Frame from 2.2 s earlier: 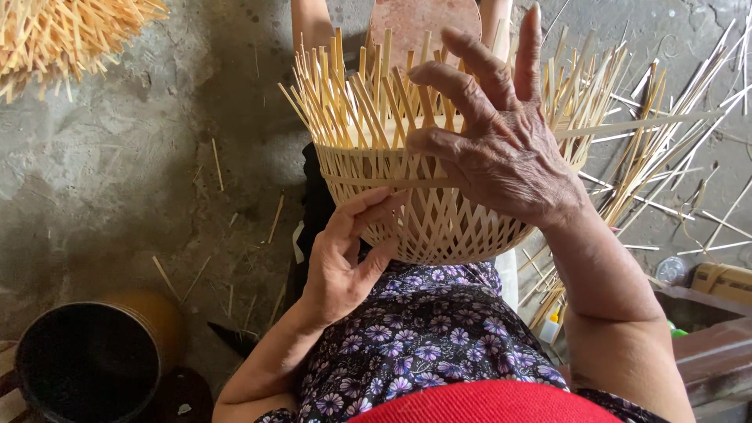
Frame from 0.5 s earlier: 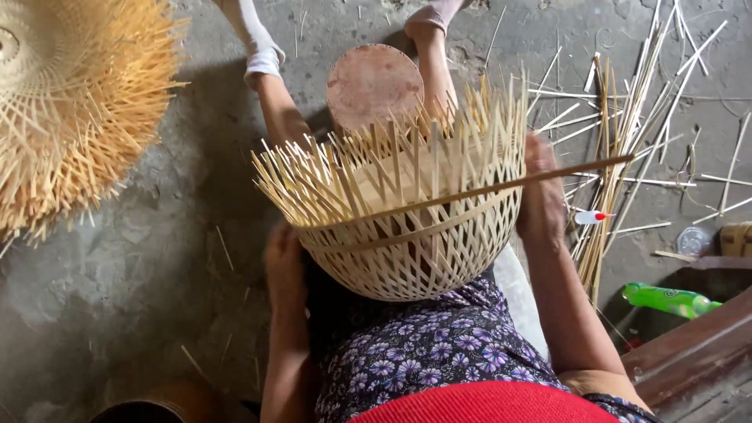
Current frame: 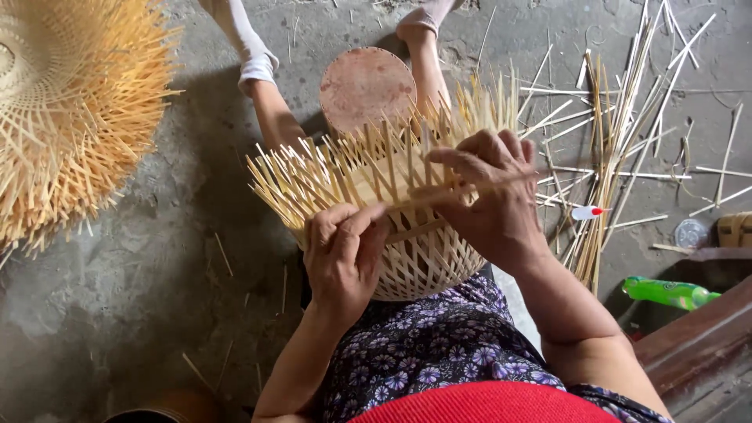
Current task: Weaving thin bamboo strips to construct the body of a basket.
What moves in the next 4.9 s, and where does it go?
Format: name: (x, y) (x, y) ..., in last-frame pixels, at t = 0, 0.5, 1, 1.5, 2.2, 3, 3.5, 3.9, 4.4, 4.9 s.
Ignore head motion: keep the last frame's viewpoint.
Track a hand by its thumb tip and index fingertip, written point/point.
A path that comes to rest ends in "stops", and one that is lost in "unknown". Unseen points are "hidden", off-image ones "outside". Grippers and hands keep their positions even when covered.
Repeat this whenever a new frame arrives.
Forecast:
woven bamboo basket: (394, 202) (390, 207) (385, 209) (388, 210) (385, 209) (398, 195) (408, 193) (405, 194) (399, 194) (407, 195)
long flat bamboo strip: (458, 190) (503, 207) (511, 208) (514, 225) (495, 222) (474, 181) (479, 179) (482, 180) (484, 180) (472, 181)
left hand: (384, 225)/(372, 208) (388, 226)/(375, 217) (387, 227)/(376, 218) (390, 229)/(376, 220) (384, 220)/(372, 219) (374, 216)/(367, 211) (371, 214)/(364, 211) (371, 214)/(367, 212) (375, 215)/(366, 210) (381, 216)/(374, 210)
right hand: (420, 197)/(431, 170) (419, 199)/(429, 177) (401, 214)/(410, 191) (384, 213)/(394, 191) (423, 240)/(433, 229) (478, 182)/(478, 171) (457, 177)/(466, 155) (432, 174)/(458, 165) (530, 190)/(525, 188) (524, 154)/(533, 136)

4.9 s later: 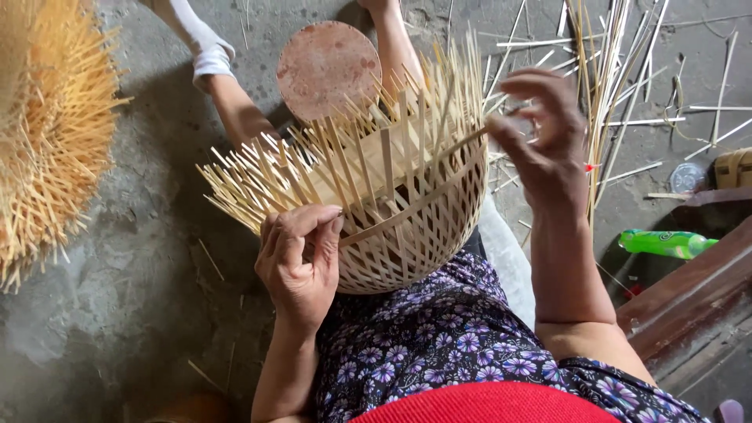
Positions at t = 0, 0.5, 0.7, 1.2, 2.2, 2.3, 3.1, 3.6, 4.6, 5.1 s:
woven bamboo basket: (367, 188) (366, 182) (365, 184) (362, 191) (354, 204) (355, 204) (354, 202) (350, 202) (336, 205) (335, 204)
long flat bamboo strip: (432, 165) (394, 178) (400, 175) (389, 184) (377, 197) (376, 196) hidden hidden (325, 216) (330, 216)
left hand: (343, 214)/(333, 210) (335, 208)/(327, 210) (335, 209)/(326, 210) (338, 212)/(329, 214) (354, 218)/(342, 211) (353, 218)/(342, 210) (355, 216)/(345, 206) (356, 219)/(329, 208) (341, 262)/(290, 241) (338, 262)/(296, 240)
right hand: (485, 128)/(494, 106) (399, 150)/(396, 129) (412, 152)/(418, 145) (388, 161)/(394, 146) (368, 163)/(373, 134) (366, 172)/(364, 138) (351, 179)/(357, 159) (338, 183)/(347, 159) (327, 199)/(330, 182) (326, 207)/(322, 192)

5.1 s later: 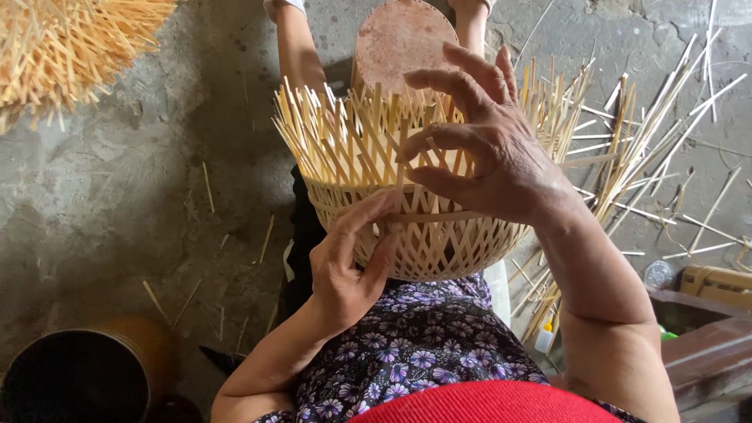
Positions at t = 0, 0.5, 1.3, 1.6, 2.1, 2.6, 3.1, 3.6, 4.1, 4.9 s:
woven bamboo basket: (425, 179) (430, 188) (491, 182) (410, 161) (431, 189) (445, 182) (449, 185) (442, 185) (444, 185) (447, 178)
long flat bamboo strip: (417, 188) (472, 182) (451, 149) (445, 141) (455, 157) (501, 150) (494, 161) (497, 161) (502, 166) (496, 151)
left hand: (400, 235)/(382, 198) (317, 209)/(298, 177) (285, 167)/(323, 141) (280, 175)/(296, 156) (357, 169)/(348, 164) (433, 178)/(442, 151) (448, 182)/(441, 156) (444, 184)/(434, 160) (449, 184)/(434, 161) (438, 177)/(442, 157)
right hand: (412, 179)/(415, 163) (637, 123)/(646, 109) (533, 122)/(515, 110) (547, 126)/(521, 113) (531, 155)/(536, 144) (490, 149)/(496, 122) (463, 143)/(479, 118) (443, 147)/(486, 116) (476, 151)/(492, 139) (514, 145)/(522, 131)

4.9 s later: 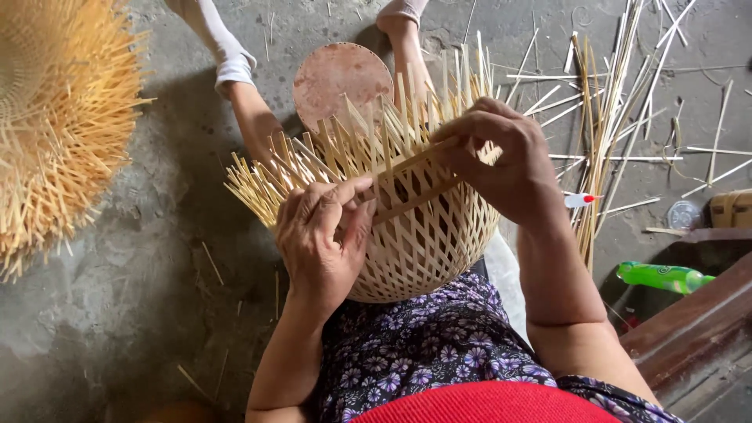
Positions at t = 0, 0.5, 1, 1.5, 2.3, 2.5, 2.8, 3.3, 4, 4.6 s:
long flat bamboo strip: (417, 159) (412, 164) (409, 169) (412, 166) (418, 157) (419, 157) (409, 159) (404, 172) (396, 173) (406, 164)
right hand: (436, 147)/(438, 132) (448, 164)/(450, 154) (440, 153)/(446, 144) (446, 129)/(446, 126) (469, 131)/(471, 131) (495, 144)/(495, 143) (442, 141)/(449, 125) (424, 151)/(427, 141) (419, 155)/(422, 145) (418, 141)/(421, 127)

